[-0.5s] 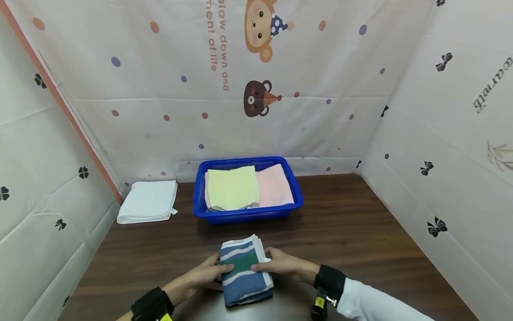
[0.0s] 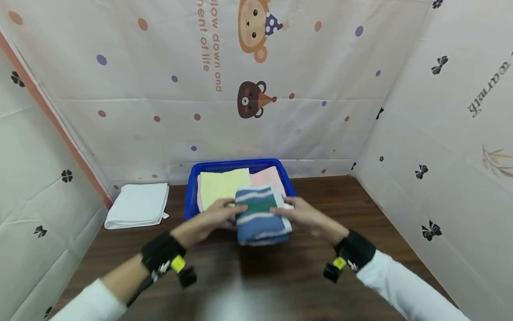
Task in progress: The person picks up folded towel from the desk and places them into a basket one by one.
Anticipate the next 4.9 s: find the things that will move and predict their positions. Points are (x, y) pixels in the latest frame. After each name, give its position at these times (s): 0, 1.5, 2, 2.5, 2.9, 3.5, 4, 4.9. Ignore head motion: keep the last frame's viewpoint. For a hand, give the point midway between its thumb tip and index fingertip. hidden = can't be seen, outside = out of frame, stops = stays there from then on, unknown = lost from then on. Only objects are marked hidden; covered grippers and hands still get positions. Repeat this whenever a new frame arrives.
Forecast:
blue and green striped towel: (262, 215) (268, 183) (264, 187) stops
folded white towel: (138, 205) (138, 205) (138, 205) (141, 214) (143, 221) (174, 270) (238, 265) (234, 266)
right hand: (273, 208) (279, 182) (311, 205) (301, 223) (302, 222) (296, 232) (266, 256) (254, 259)

